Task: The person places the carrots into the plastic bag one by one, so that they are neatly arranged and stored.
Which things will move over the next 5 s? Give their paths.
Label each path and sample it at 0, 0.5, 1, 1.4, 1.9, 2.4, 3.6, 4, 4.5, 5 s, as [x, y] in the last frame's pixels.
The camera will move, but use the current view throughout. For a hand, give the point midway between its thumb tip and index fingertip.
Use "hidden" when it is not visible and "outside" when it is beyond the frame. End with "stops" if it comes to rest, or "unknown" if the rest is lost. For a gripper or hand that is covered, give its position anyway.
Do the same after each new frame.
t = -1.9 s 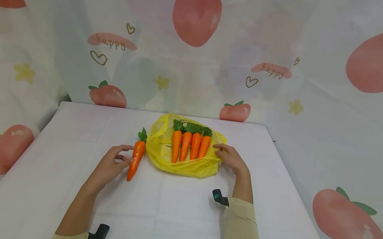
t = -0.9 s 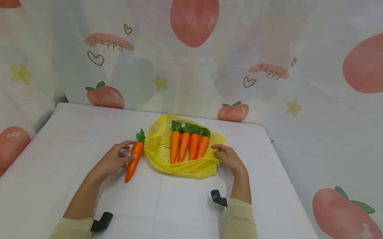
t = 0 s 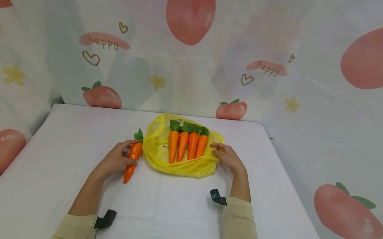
orange toy carrot with green leaves: [133, 158] [133, 158] [134, 159] [133, 159] [128, 154] [129, 149] [152, 149] [161, 152] [167, 154] [168, 155]
left hand: [146, 152] [145, 153] [146, 153] [145, 152] [139, 146] [140, 141] [165, 142] [173, 145] [180, 147] [181, 148]

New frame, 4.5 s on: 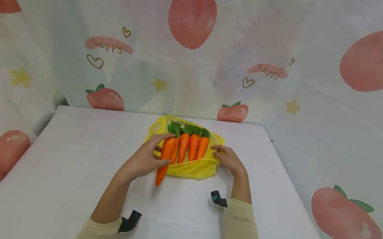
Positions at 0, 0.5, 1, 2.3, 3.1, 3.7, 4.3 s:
orange toy carrot with green leaves: [167, 155] [169, 156] [169, 155] [169, 151] [166, 147] [166, 144] [165, 142]
left hand: [180, 149] [182, 150] [181, 148] [180, 144] [177, 140] [175, 137] [175, 134]

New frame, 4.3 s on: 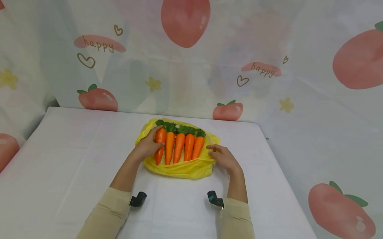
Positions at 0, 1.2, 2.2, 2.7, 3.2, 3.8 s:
left hand: [170, 134] [170, 136] [170, 137] [170, 138] [169, 140] [173, 142]

